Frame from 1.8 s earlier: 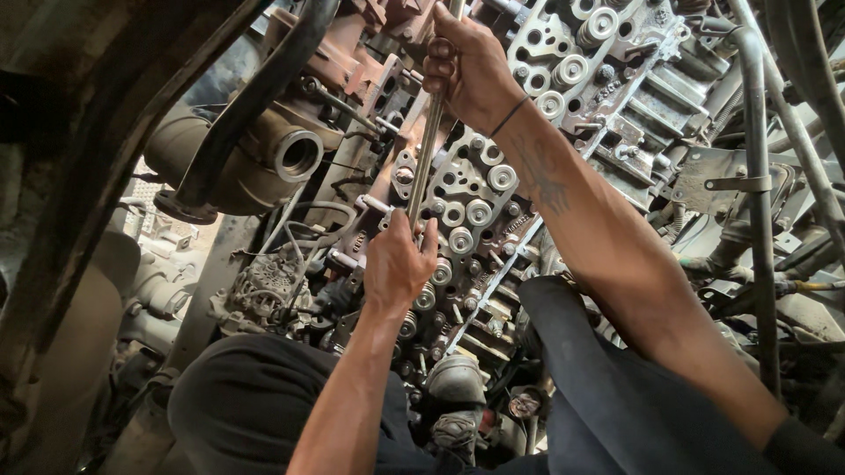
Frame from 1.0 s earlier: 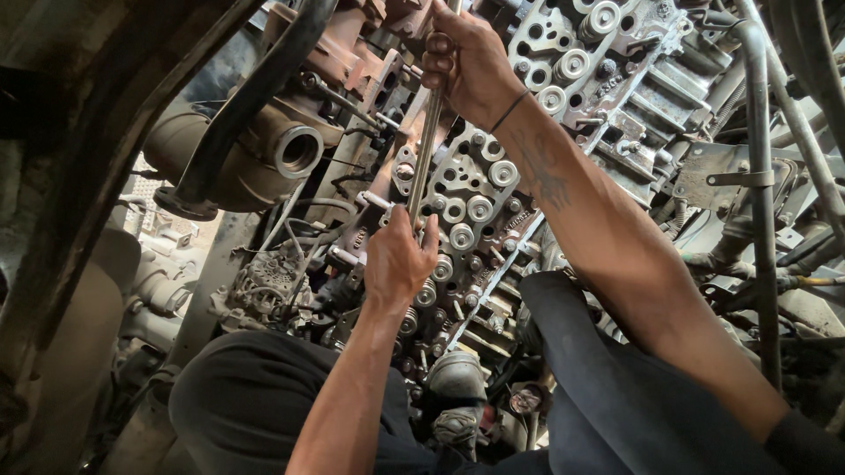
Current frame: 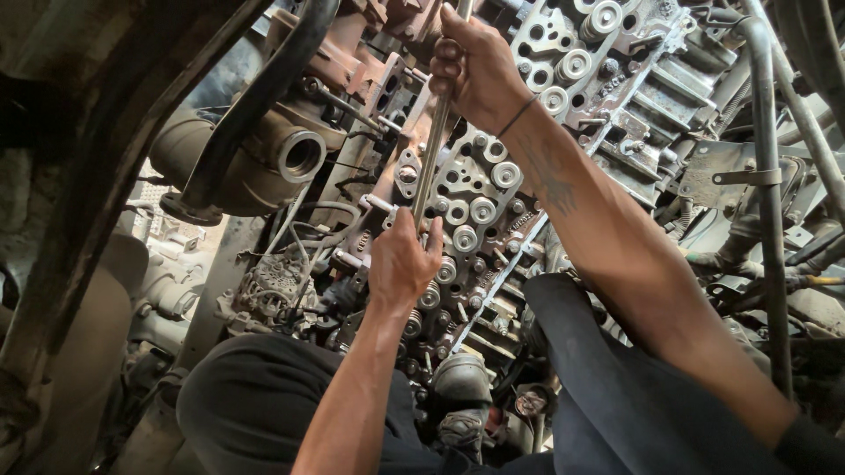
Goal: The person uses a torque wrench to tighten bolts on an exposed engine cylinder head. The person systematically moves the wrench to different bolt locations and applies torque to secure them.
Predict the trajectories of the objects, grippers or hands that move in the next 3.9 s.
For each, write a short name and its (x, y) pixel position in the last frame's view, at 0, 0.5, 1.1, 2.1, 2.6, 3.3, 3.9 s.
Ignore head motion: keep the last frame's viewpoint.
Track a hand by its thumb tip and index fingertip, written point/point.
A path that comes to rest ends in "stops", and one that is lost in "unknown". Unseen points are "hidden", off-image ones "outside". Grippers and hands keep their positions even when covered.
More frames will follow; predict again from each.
long steel torque wrench: (446, 82) (470, 87) (461, 80) stops
right hand: (448, 10)/(457, 34) (479, 19)/(480, 45) (462, 20)/(474, 43) (459, 21)/(471, 45) (459, 23)/(471, 45) (456, 28)/(465, 49) (455, 29)/(464, 50)

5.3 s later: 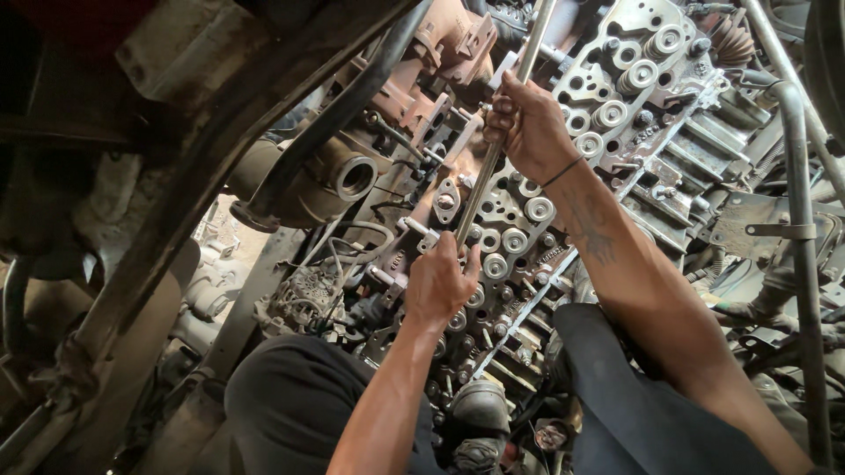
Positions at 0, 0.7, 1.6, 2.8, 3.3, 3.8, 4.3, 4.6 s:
long steel torque wrench: (504, 121) (504, 120) (503, 123) (510, 121) (479, 203) (495, 130) (528, 108) (537, 93)
left hand: (477, 248)/(457, 254) (476, 247)/(456, 253) (476, 247)/(456, 254) (486, 240)/(466, 243) (491, 232)/(470, 231) (477, 241)/(452, 245) (497, 235)/(475, 235) (507, 229)/(484, 224)
right hand: (505, 76)/(512, 92) (504, 79)/(508, 95) (505, 80)/(508, 97) (524, 80)/(526, 98) unknown

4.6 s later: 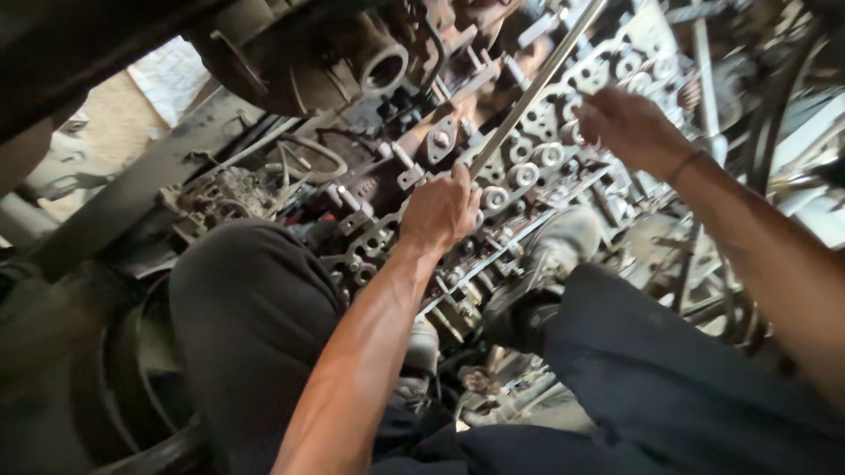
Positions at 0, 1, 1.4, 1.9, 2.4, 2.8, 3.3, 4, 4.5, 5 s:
long steel torque wrench: (551, 66) (524, 76) (514, 79) stops
black head mount with phone: hidden hidden hidden hidden hidden hidden hidden (811, 2) (811, 2) (700, 62)
left hand: (480, 188)/(457, 177) (453, 189)/(434, 188) (444, 187)/(429, 190) (443, 188)/(428, 191) (444, 188)/(430, 191) (446, 187)/(434, 188) stops
right hand: (578, 113)/(586, 123) (529, 80)/(523, 65) (525, 83)/(526, 80) (522, 85)/(515, 77) (524, 85)/(526, 80) (527, 85)/(528, 80) (529, 84)/(532, 80) (524, 88)/(524, 79) (541, 82)/(527, 45) (628, 101)/(647, 128)

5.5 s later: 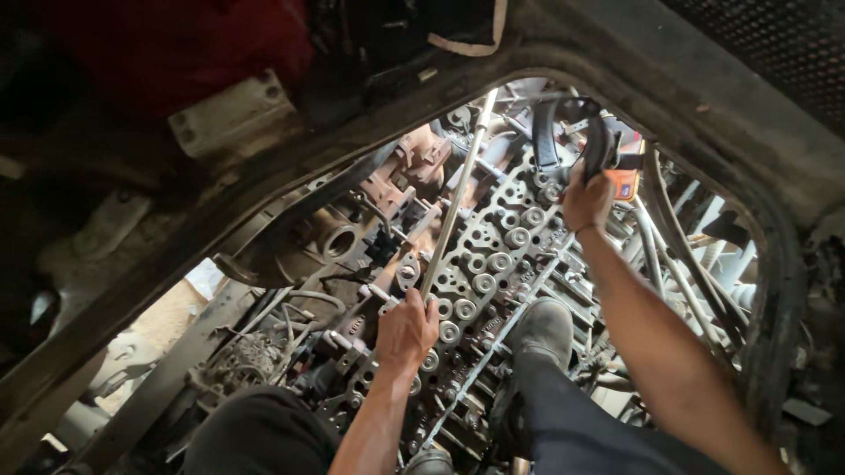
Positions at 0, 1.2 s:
long steel torque wrench: (457, 201) (441, 213)
left hand: (435, 301)/(418, 308) (430, 282)/(402, 261)
right hand: (578, 158)/(572, 180) outside

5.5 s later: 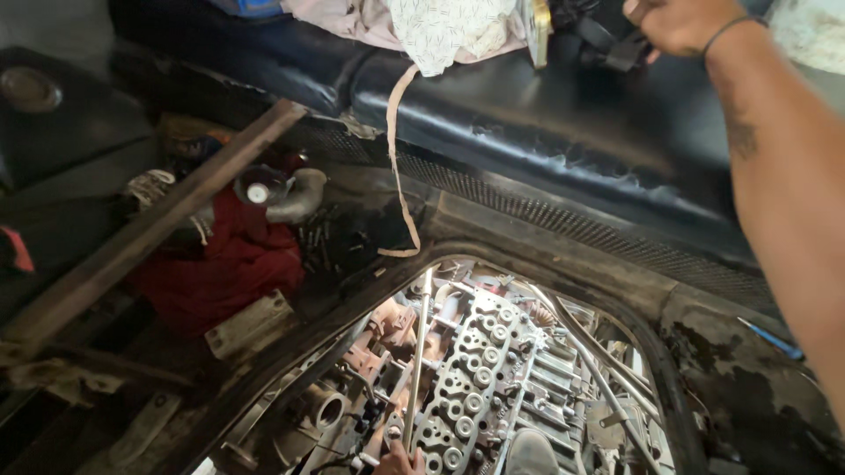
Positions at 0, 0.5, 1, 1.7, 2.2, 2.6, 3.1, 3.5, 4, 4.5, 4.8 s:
black head mount with phone: (588, 29) (634, 29) (681, 30) (654, 32) (647, 38) (641, 43) hidden hidden hidden hidden hidden
left hand: (426, 441)/(403, 436) (425, 442)/(402, 437) (424, 442)/(399, 434) (424, 441)/(400, 431) (423, 443)/(400, 432) (423, 449)/(404, 450) (427, 453)/(410, 464) (424, 464)/outside (412, 464)/outside (409, 468)/outside (414, 474)/outside

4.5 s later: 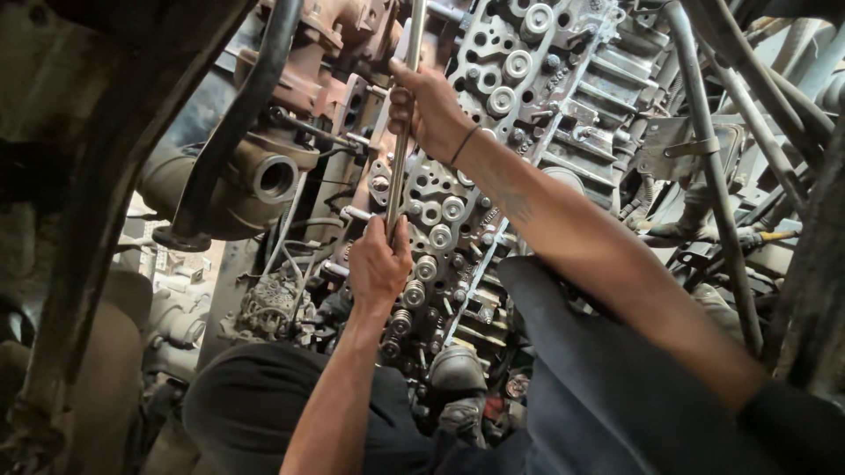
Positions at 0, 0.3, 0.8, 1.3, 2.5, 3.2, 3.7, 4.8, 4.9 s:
long steel torque wrench: (408, 103) (419, 102) (428, 109) (423, 113) (424, 114) (438, 119) (442, 113) (431, 121) (429, 119)
left hand: (405, 219)/(394, 234) (412, 223)/(397, 234) (418, 225)/(401, 234) (418, 223)/(401, 235) (418, 224)/(400, 237) (420, 226)/(402, 238) (421, 228)/(403, 240) (404, 267)/(389, 265) (401, 268)/(389, 270)
right hand: (394, 62)/(405, 79) (401, 74)/(416, 86) (414, 78)/(427, 88) (408, 75)/(421, 84) (409, 83)/(421, 85) (423, 85)/(439, 93) (428, 86)/(444, 94) (419, 90)/(431, 98) (414, 83)/(427, 93)

